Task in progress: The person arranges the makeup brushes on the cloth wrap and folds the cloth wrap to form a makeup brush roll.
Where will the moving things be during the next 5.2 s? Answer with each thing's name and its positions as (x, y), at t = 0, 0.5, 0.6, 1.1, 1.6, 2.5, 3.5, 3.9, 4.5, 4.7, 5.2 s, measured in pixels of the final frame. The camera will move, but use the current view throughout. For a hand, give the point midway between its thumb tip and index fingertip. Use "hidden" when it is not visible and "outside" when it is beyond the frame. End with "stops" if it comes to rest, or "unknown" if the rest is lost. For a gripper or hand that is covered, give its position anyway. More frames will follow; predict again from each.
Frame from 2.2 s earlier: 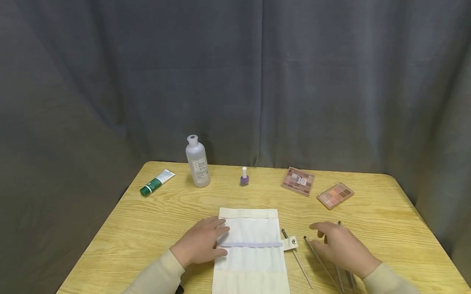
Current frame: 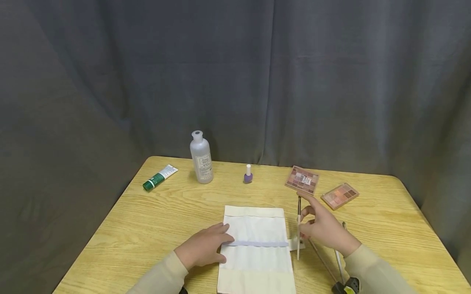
thin makeup brush with dark ferrule: (299, 227) (262, 218) (256, 215) (238, 217) (240, 217) (234, 244) (231, 255) stops
right hand: (295, 204) (265, 194) (259, 194) (242, 196) (243, 199) (233, 221) (236, 228) (256, 218) (298, 226) (303, 231) (311, 239)

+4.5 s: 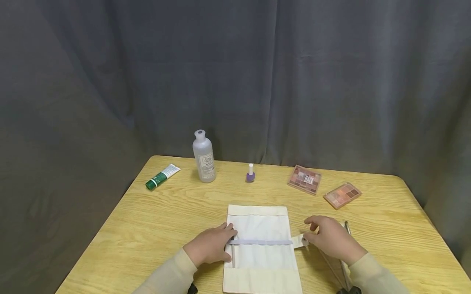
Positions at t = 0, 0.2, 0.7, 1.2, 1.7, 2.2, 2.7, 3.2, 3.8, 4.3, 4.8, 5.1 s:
thin white makeup brush with gold ferrule: (327, 262) (327, 262) (327, 262) (327, 262) (331, 262) (326, 254) (306, 230) (274, 215) (253, 218) (252, 219) (250, 225) (249, 231)
left hand: (236, 240) (237, 243) (240, 242) (245, 243) stops
right hand: (301, 225) (305, 230) (313, 238) (318, 240) (306, 237) (304, 226) (296, 201) (275, 190) (255, 197) (254, 199) (252, 202) (250, 208)

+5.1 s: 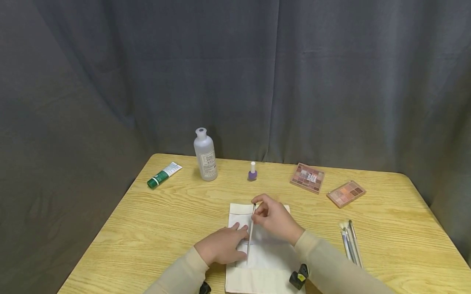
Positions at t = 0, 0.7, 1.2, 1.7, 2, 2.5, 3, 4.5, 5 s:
thin white makeup brush with gold ferrule: (251, 231) (250, 246) (251, 249) (251, 249) (254, 249) (256, 254) stops
pale lavender makeup brush: (354, 273) (354, 273) (354, 273) (354, 273) (354, 273) (354, 273) (354, 273) (351, 264) (341, 252)
left hand: (249, 243) (250, 238) (250, 241) (249, 240) (250, 240) (250, 238) (259, 238) stops
right hand: (252, 206) (248, 223) (249, 226) (250, 224) (254, 224) (283, 221) (331, 223) (335, 237) (326, 219)

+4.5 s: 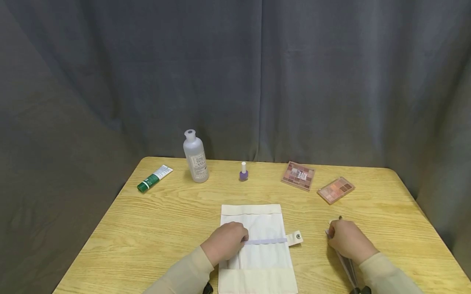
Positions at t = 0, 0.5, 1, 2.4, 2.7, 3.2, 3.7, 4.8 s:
pale lavender makeup brush: (340, 259) (330, 248) (288, 207) (256, 241) (256, 247) (256, 253) stops
left hand: (246, 237) (249, 238) (252, 240) (251, 242) (252, 241) (252, 241) (253, 242) (258, 241)
right hand: (325, 234) (316, 216) (287, 181) (253, 213) (252, 219) (253, 226) (269, 214) (332, 217)

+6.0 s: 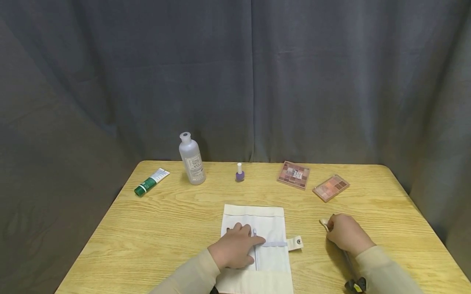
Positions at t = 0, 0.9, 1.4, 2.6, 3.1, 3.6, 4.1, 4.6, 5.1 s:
gray makeup brush with cream bristles: (337, 247) (294, 217) (267, 204) (268, 221) (265, 241) (265, 251) stops
left hand: (258, 244) (258, 244) (258, 244) (257, 245) (256, 245) (256, 244) (257, 243) (260, 243) (269, 249)
right hand: (325, 227) (289, 189) (269, 180) (269, 195) (263, 211) (260, 225) (263, 227) (294, 212) (328, 220)

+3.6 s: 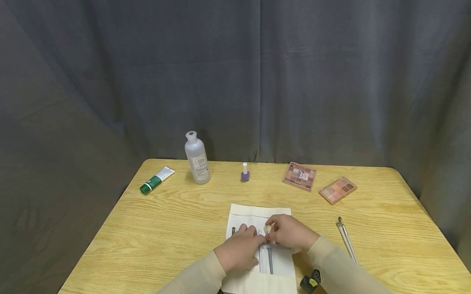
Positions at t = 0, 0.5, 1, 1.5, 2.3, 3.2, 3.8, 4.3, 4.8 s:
white makeup brush with brown bristles: (347, 247) (347, 247) (347, 247) (347, 247) (357, 256) (337, 246) (298, 221) (288, 204) (277, 213)
left hand: (261, 246) (262, 245) (265, 244) (274, 251) (273, 252) (274, 253) (272, 248) stops
right hand: (265, 226) (268, 228) (300, 214) (334, 223) (336, 228) (319, 213) (297, 187) (292, 177) (281, 189)

